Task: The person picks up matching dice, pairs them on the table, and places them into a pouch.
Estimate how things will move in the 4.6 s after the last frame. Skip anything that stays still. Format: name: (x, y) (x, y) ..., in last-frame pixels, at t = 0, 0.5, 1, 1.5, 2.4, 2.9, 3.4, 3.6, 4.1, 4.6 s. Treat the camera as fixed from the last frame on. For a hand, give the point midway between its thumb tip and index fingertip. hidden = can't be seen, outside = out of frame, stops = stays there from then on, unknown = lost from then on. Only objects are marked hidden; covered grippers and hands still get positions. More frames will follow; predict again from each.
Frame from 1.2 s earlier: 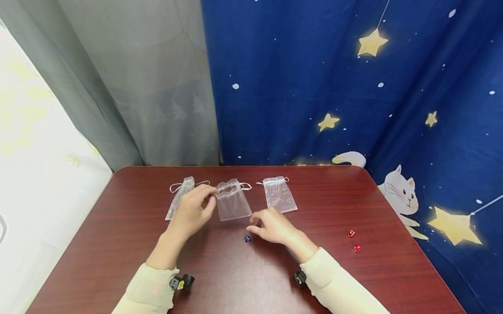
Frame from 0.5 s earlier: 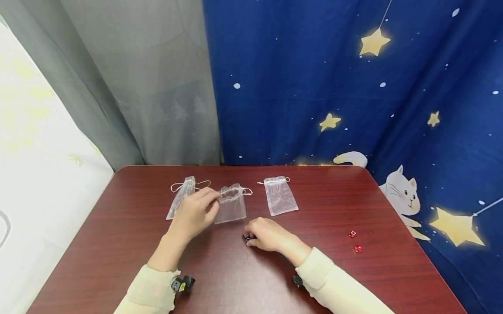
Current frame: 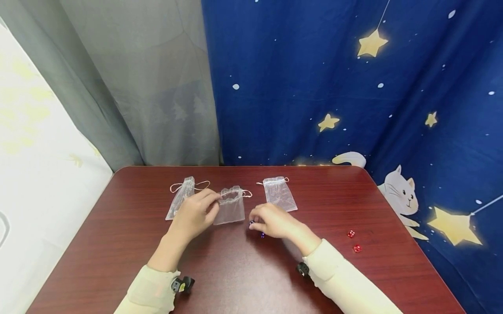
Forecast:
sheer white drawstring pouch: (229, 207) (230, 208) (240, 214) (237, 212) (235, 210) (236, 211) stops
blue die: (252, 222) (256, 194) (240, 193) (227, 227) (226, 225) (225, 227) stops
blue die: (263, 235) (263, 235) (263, 235) (263, 235) (263, 235) (263, 235) (262, 234) (262, 234) (263, 227) (266, 201)
left hand: (213, 200) (214, 201) (225, 204) (219, 202) stops
right hand: (246, 226) (250, 198) (234, 197) (238, 191) (256, 202) (255, 224) (255, 236) (256, 238) (258, 231) (259, 205)

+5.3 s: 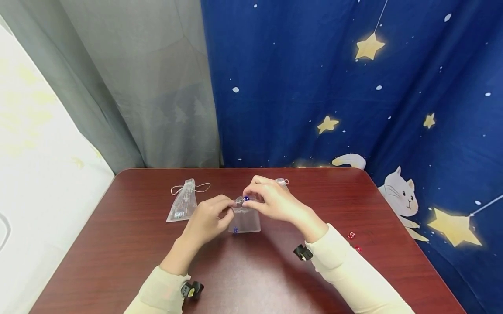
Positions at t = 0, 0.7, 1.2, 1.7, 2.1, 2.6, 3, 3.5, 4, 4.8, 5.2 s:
sheer white drawstring pouch: (245, 218) (242, 216) (241, 213) (241, 212) (249, 206) (248, 211) (247, 208) (234, 210) (227, 208) (227, 202) (227, 202)
blue die: (236, 230) (236, 227) (234, 226) (236, 225) (256, 213) (243, 223) (247, 217) (226, 217) (218, 223) hidden hidden
blue die: (246, 199) (241, 228) (239, 226) (240, 225) (260, 214) (248, 223) (251, 217) (229, 220) (223, 223) hidden hidden
left hand: (227, 208) (225, 206) (223, 203) (220, 196) (225, 198) (227, 202) (220, 202) (200, 204) (195, 200) (223, 206) (241, 210)
right hand: (239, 203) (246, 209) (248, 204) (255, 201) (252, 198) (251, 199) (259, 192) (264, 194) (246, 187) (265, 187) (276, 193)

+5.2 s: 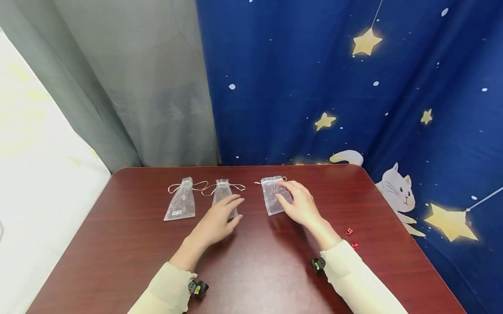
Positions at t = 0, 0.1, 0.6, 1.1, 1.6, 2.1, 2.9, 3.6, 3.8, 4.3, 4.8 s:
red die: (349, 231) (349, 231) (349, 231) (349, 231) (349, 231) (349, 231) (351, 229) (333, 216) (323, 213) (299, 215) (279, 223)
left hand: (238, 208) (244, 211) (263, 221) (271, 223) (272, 222) (269, 226) (264, 229) stops
right hand: (273, 191) (276, 193) (297, 200) (321, 209) (338, 218) (340, 226) (342, 233) (324, 219) (316, 217) (290, 218) (272, 228)

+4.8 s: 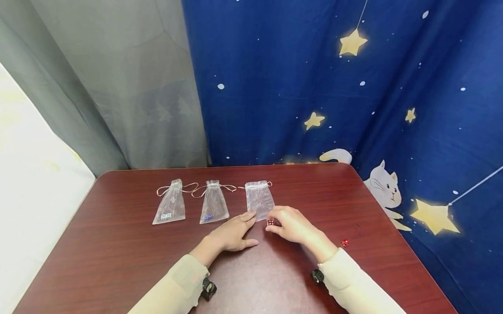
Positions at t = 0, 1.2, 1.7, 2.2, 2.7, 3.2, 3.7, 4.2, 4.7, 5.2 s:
red die: (270, 222) (265, 231) stops
red die: (345, 242) (345, 242) (345, 242) (345, 242) (345, 242) (346, 242) (343, 239) (315, 228) (285, 227) (277, 231)
right hand: (263, 228) (260, 231) (284, 223) (315, 228) (331, 239) (336, 240) (335, 241) (308, 232) (279, 232) (271, 235)

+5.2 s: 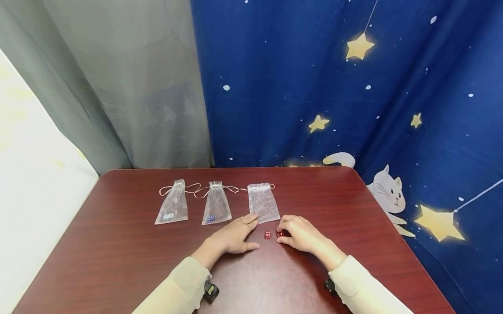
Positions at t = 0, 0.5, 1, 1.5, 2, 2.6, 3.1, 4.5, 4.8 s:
sheer white drawstring pouch: (263, 203) (263, 203) (263, 203) (263, 203) (263, 203) (265, 196) (265, 194) (243, 210) (240, 213)
left hand: (255, 233) (255, 232) (254, 206) (246, 199) (246, 203) (249, 191) (247, 192) (222, 207) (219, 208)
right hand: (273, 238) (271, 236) (269, 203) (270, 194) (273, 193) (275, 184) (268, 183) (250, 206) (250, 213)

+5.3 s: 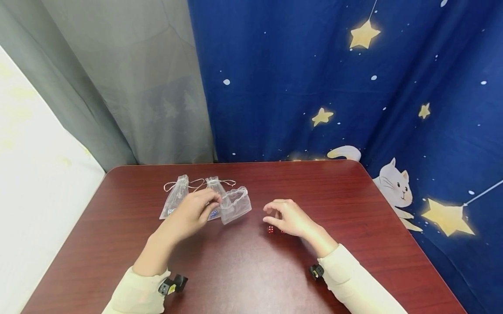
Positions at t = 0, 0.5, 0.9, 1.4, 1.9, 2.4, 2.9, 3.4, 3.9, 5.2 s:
sheer white drawstring pouch: (235, 206) (236, 208) (236, 210) (237, 208) (244, 212) (238, 218) (241, 213) stops
red die: (270, 229) (270, 229) (269, 227) (265, 201) (246, 200) (236, 227) stops
red die: (283, 231) (283, 231) (283, 231) (283, 231) (283, 231) (283, 231) (283, 231) (283, 231) (283, 231) (282, 216)
left hand: (215, 205) (215, 208) (218, 208) (220, 208) (230, 209) (231, 208) (230, 206) stops
right hand: (259, 218) (265, 232) (264, 232) (259, 207) (239, 205) (243, 204) (260, 206) (270, 211) (276, 222) (276, 221)

